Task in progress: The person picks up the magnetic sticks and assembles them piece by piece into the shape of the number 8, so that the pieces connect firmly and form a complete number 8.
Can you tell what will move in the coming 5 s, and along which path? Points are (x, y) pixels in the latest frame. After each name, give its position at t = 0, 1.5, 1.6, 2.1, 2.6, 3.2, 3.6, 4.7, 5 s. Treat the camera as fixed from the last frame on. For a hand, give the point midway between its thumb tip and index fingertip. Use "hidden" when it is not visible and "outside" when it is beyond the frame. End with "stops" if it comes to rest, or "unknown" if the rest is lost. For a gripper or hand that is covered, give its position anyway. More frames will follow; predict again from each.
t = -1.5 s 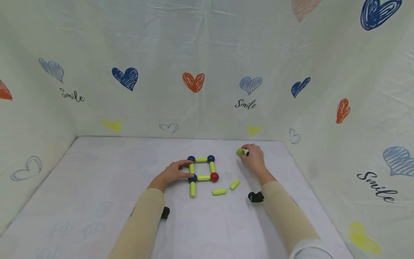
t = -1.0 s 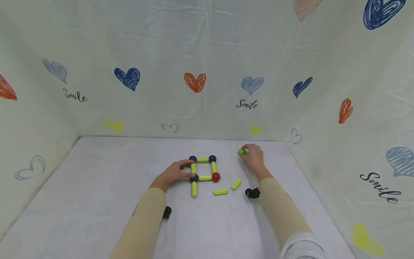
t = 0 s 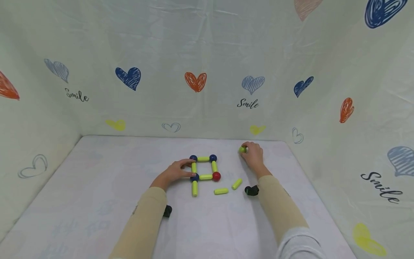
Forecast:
green magnetic ball: (243, 150) (229, 160) (228, 162) (223, 167) (217, 174) (210, 181) (206, 188) (199, 198) (197, 200)
right hand: (240, 151) (227, 162) (226, 163) (220, 169) (213, 175) (206, 185) (202, 191) (195, 201) (194, 203)

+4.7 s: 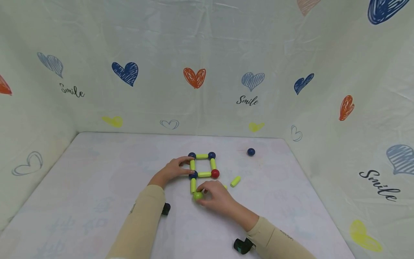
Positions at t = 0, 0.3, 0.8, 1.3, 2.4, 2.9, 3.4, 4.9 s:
lime green magnetic stick: (224, 188) (224, 188) (224, 188) (224, 188) (224, 188) (224, 188) (220, 188) (216, 191)
right hand: (194, 199) (193, 201) (192, 201) (191, 201) (206, 192) (212, 191) (215, 192) (210, 195)

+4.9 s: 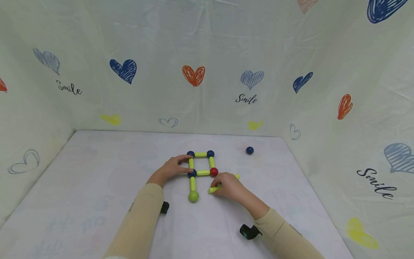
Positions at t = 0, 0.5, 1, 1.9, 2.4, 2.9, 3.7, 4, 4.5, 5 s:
lime green magnetic stick: (215, 189) (212, 190) (209, 192) (205, 194) stops
right hand: (209, 193) (206, 194) (203, 196) (200, 199) (199, 199) (199, 199) (212, 182) (221, 172) (230, 162) (236, 157)

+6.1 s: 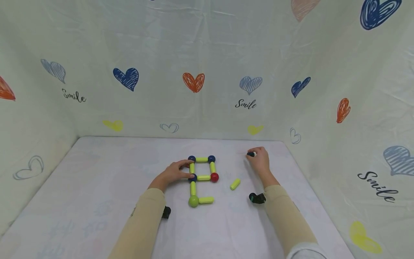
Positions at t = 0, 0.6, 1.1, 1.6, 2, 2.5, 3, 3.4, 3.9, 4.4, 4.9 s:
dark blue magnetic ball: (251, 154) (251, 153) (251, 154) (249, 157) (245, 160) (241, 165) (235, 172) (232, 176) (228, 182) (224, 188) (222, 193)
right hand: (247, 155) (247, 155) (247, 155) (245, 158) (241, 161) (237, 166) (231, 173) (228, 178) (223, 185) (220, 191) (217, 196)

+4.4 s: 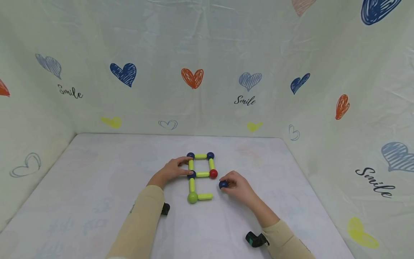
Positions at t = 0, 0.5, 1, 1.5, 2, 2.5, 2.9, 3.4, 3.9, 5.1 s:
dark blue magnetic ball: (223, 185) (221, 189) (220, 192) (219, 194) stops
right hand: (219, 187) (216, 193) (215, 196) (213, 198) (213, 198) (213, 199) (212, 199) (212, 198) (219, 192) (230, 183)

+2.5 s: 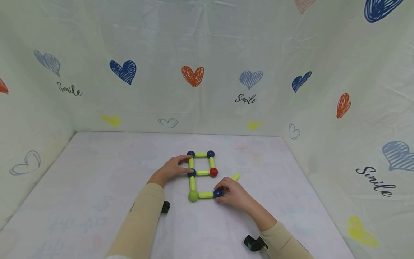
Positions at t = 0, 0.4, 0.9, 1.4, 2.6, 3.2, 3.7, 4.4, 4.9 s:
lime green magnetic stick: (235, 178) (235, 178) (235, 178) hidden (234, 179) (234, 179) (231, 178) (224, 177) (220, 176)
right hand: (213, 197) (212, 197) (212, 197) (219, 190) (230, 182) (228, 183) (225, 182) (218, 181) (214, 179)

